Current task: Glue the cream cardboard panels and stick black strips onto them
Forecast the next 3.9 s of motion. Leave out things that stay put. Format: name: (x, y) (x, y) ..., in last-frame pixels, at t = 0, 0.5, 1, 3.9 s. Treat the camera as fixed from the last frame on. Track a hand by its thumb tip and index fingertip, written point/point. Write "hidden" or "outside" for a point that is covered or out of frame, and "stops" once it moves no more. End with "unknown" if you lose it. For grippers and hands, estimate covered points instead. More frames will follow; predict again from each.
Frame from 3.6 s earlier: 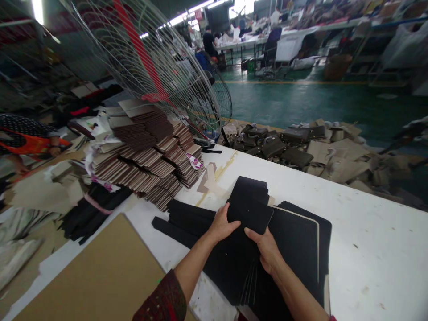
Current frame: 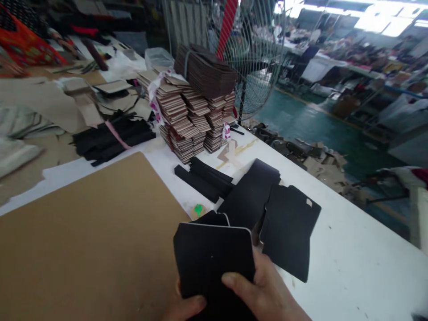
stack of cream and black cardboard panels: (215, 272) (188, 280) outside outside
left hand: (203, 296)/(210, 263) outside/(173, 281) unknown
right hand: (226, 272)/(223, 244) outside/(174, 291) outside (105, 163)/(107, 161)

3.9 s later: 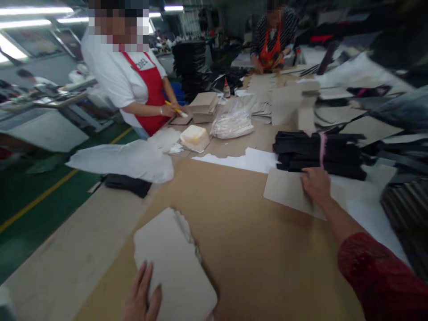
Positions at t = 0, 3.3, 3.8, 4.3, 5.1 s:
stack of cream and black cardboard panels: (174, 272) (166, 297) stops
cream cardboard panel: (296, 192) (303, 185) stops
right hand: (302, 174)/(301, 171) (342, 221)/(352, 222) (344, 212)/(350, 212) (327, 218)/(335, 214) (185, 272)/(185, 263)

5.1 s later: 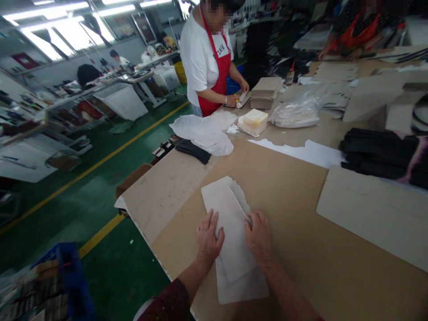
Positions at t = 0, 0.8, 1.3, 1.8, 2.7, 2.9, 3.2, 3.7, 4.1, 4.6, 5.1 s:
cream cardboard panel: (231, 227) (366, 252) (372, 245) stops
cream cardboard panel: hidden hidden hidden (231, 216) (355, 290) (358, 286) (359, 285) (365, 289) stops
cream cardboard panel: hidden hidden hidden hidden hidden hidden hidden hidden (223, 212) (224, 214) (277, 282)
right hand: (247, 222)/(244, 217) (379, 236)/(367, 228) (362, 230)/(356, 217) (250, 222)/(248, 217) (385, 279)/(382, 284) (393, 282)/(390, 286) (395, 281)/(395, 284) (268, 235)/(266, 225) (241, 209)/(242, 204) (240, 209)/(240, 204) (300, 267)/(298, 272)

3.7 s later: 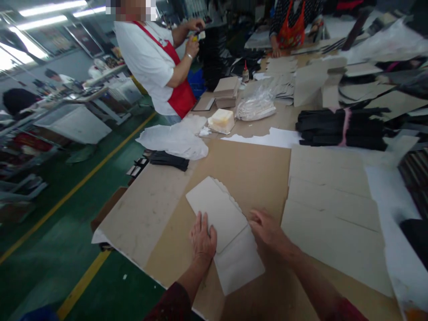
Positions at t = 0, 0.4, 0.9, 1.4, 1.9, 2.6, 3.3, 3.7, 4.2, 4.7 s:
cream cardboard panel: hidden (211, 211) (211, 213) (265, 254) (325, 272) stops
cream cardboard panel: hidden hidden hidden hidden hidden hidden (216, 212) (214, 209) (233, 220) outside
right hand: (253, 219)/(250, 211) (226, 204)/(226, 199) (224, 204)/(224, 200) (282, 237)/(282, 241) (333, 253)/(332, 252) (273, 233)/(271, 226) (225, 201)/(227, 198) (225, 199)/(228, 194) (257, 227)/(254, 229) (340, 305)/(334, 304)

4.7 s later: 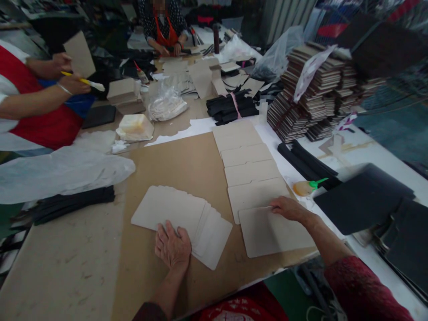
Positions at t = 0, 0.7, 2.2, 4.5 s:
cream cardboard panel: hidden hidden (96, 263) (169, 140)
left hand: (179, 228)/(168, 222) (179, 229)/(167, 222) (134, 268)/(124, 257) unknown
right hand: (275, 211)/(273, 213) (243, 213)/(240, 206) (154, 234)/(154, 224) (184, 149)/(184, 144)

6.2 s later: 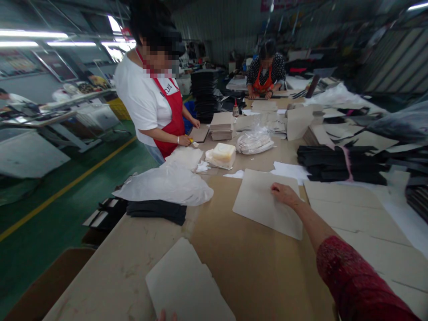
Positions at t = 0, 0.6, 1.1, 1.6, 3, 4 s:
cream cardboard panel: hidden hidden (185, 318) (230, 269) (269, 232) (269, 232)
cream cardboard panel: hidden hidden hidden hidden (193, 319) (269, 270)
right hand: (274, 192)/(272, 193) (258, 215)/(257, 210) (207, 278)/(205, 272) (244, 245)/(243, 249) (208, 287)/(206, 284) (272, 246)/(269, 239)

